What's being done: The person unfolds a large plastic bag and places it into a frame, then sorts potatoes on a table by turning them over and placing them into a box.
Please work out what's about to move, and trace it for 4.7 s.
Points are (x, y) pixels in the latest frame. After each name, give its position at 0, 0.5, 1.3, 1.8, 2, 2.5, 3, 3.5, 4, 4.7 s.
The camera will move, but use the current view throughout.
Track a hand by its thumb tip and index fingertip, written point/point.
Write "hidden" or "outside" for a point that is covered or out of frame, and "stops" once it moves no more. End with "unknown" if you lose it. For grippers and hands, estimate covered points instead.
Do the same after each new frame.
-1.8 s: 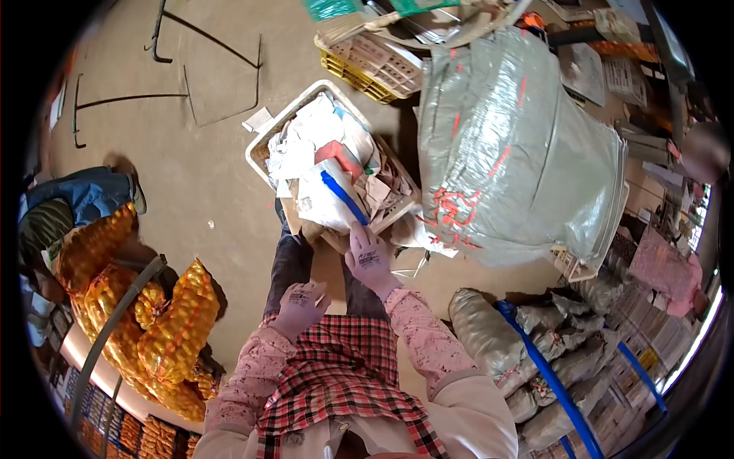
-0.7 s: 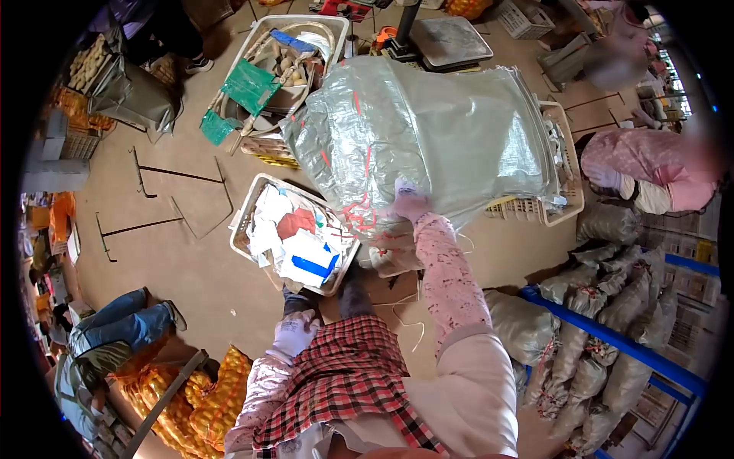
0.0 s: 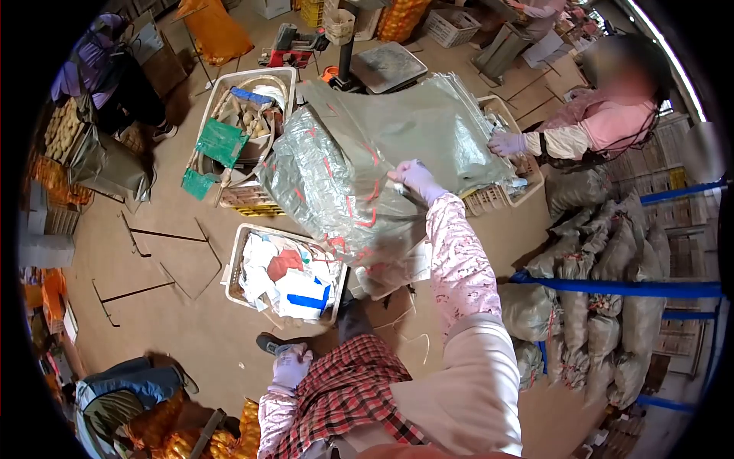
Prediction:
gray-green woven plastic sack: (396, 138) (366, 135) (168, 292) (148, 293) (136, 252) (160, 264) (145, 273) (151, 264) stops
left hand: (309, 353)/(305, 349) (239, 384)/(236, 379) (131, 367)/(132, 372) (102, 289)/(102, 289) (111, 272)/(112, 267) (119, 270)/(127, 269) (110, 264)/(115, 254) (113, 250)/(117, 250) (123, 219)/(127, 218) (122, 219)/(125, 217)
right hand: (391, 171)/(398, 176) (343, 172)/(357, 181) (133, 342)/(135, 331) (120, 287)/(124, 292) (98, 263)/(104, 268) (135, 265)/(136, 265) (122, 270)/(125, 271) (133, 285)/(135, 275) (132, 265)/(135, 266) (136, 267)/(145, 270)

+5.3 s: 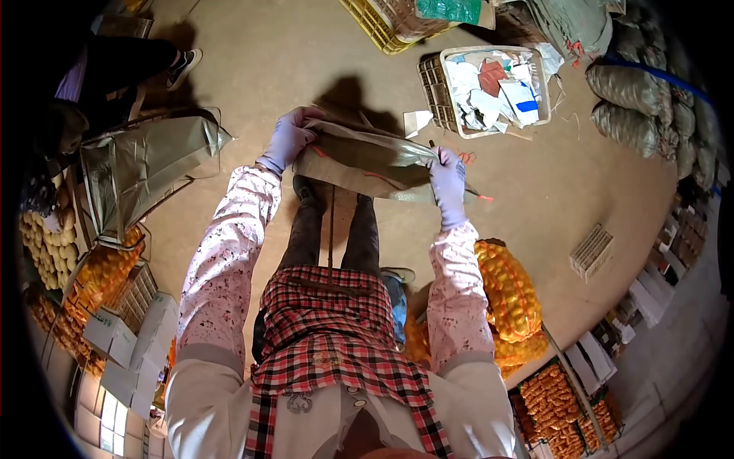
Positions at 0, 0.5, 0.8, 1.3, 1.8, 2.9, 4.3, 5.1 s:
gray-green woven plastic sack: (367, 158) (360, 165) (354, 184) (346, 191) (352, 195) (340, 209) (320, 212) (164, 84)
metal sack-holder frame: (350, 184) (350, 184) (350, 184) (350, 184) (350, 184) (347, 211) (337, 213) (185, 74)
left hand: (312, 139)/(323, 116) (310, 137)/(318, 118) (287, 184)/(265, 167) (290, 221)/(291, 207) (307, 234)/(305, 219) (293, 255)/(292, 257) (296, 257)/(307, 251) (150, 165)/(156, 154)
right hand: (418, 164)/(426, 161) (407, 174)/(417, 169) (411, 214)/(441, 209) (388, 250)/(384, 237) (388, 249)/(385, 246) (369, 273)/(373, 269) (348, 133)/(366, 127) (201, 2)/outside

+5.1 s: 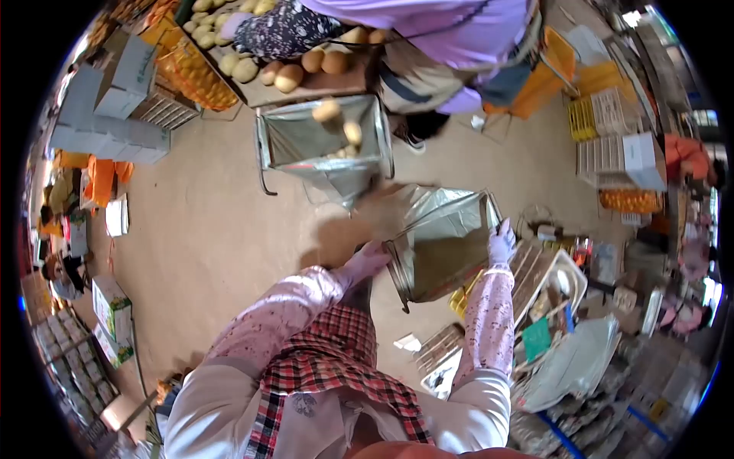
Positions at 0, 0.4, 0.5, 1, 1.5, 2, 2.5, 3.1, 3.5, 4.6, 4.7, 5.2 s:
left hand: (386, 259)/(388, 249) (244, 265)/(248, 266) (223, 267)/(228, 268) (157, 203)/(164, 202) (145, 108)/(153, 109) (174, 0)/outside (212, 3)/outside (188, 1)/outside (186, 0)/(191, 0) stops
right hand: (493, 229)/(508, 221) (409, 199)/(416, 197) (347, 186)/(351, 183) (190, 120)/(192, 117) (199, 41)/(209, 37) (216, 24)/(234, 7) outside outside outside outside outside outside

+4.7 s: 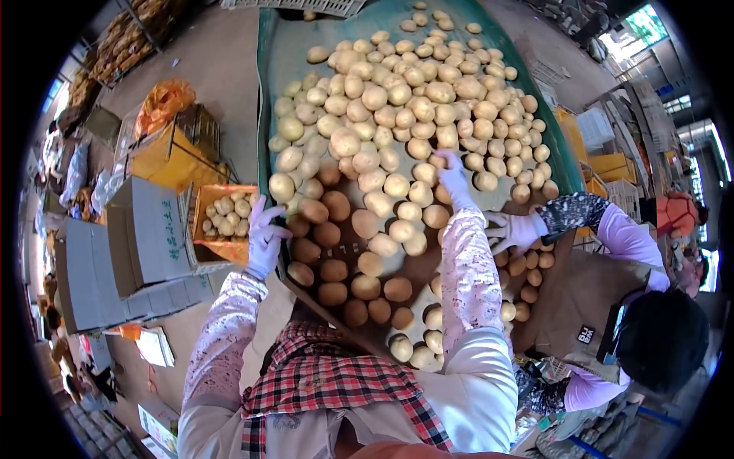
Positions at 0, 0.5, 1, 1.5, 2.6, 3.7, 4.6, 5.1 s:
oval yellow potato: hidden hidden hidden (298, 207) (367, 284) (213, 225) hidden hidden
round tan potato: hidden hidden hidden (364, 204) (413, 291) hidden hidden hidden
blemished potato: hidden hidden (392, 201) hidden (400, 320) (219, 212) hidden hidden
large oblong potato: hidden hidden hidden hidden hidden hidden (313, 254) (330, 274)
left hand: (277, 236)/(288, 239) (279, 236)/(286, 236) (279, 234)/(286, 230) (294, 219)/(301, 216) (378, 263)/(389, 274) (204, 214)/(219, 214) (322, 255)/(327, 250) (328, 256)/(338, 256)
right hand: (436, 170)/(436, 156) (387, 185)/(399, 181) (382, 199)/(387, 197) (364, 212)/(364, 193) (427, 303)/(429, 277) (381, 280)/(383, 293) (389, 279)/(399, 263) (352, 227)/(368, 206)

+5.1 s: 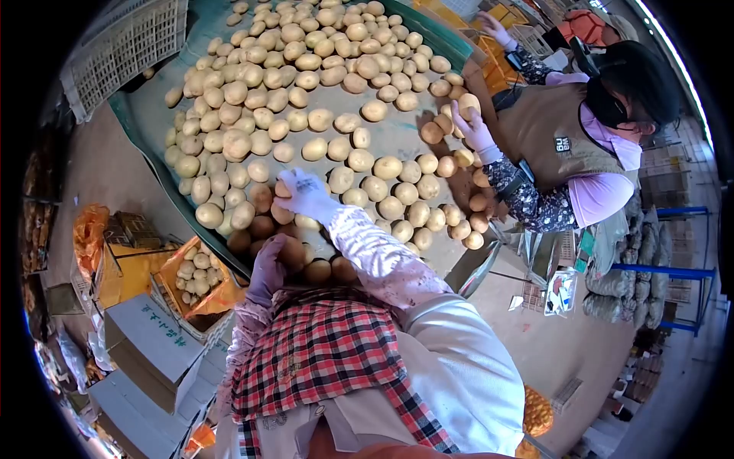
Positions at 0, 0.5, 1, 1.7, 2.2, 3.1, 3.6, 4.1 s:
round yellow potato: hidden hidden hidden hidden hidden (435, 257) (421, 250) (419, 253)
left hand: (279, 239)/(287, 234) (259, 234)/(286, 225) (173, 275)/(174, 268) (233, 211)/(224, 204) (344, 242)/(336, 219) (354, 253)/(340, 244) (354, 265)/(344, 268) (367, 249)/(376, 249)
right hand: (281, 202)/(284, 176) (324, 239)/(317, 220) (318, 243)/(311, 227) (320, 277)/(314, 262) (379, 250)/(378, 230) (436, 255)/(439, 248) (426, 248)/(426, 243) (426, 246)/(419, 249)

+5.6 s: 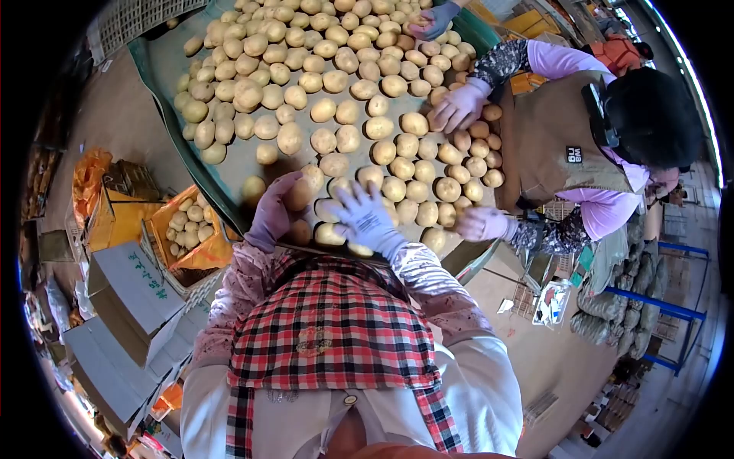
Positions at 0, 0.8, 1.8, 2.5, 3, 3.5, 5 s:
oval tan potato: (298, 193) (277, 212) (262, 198) (282, 191) (318, 186) (353, 174) (346, 198)
pale yellow potato: hidden hidden hidden (375, 118) (370, 109) (402, 153) hidden
left hand: (289, 187)/(300, 177) (283, 193)/(290, 188) (268, 178)/(273, 173) (286, 174)/(290, 173) (312, 176)/(323, 172) (345, 167)/(357, 155) (348, 181)/(361, 188)
right hand: (346, 214)/(341, 194) (382, 195)/(385, 167) (395, 181)/(394, 166) (355, 180)/(355, 167) (368, 112)/(371, 100) (409, 148)/(398, 135) (389, 166)/(394, 145)

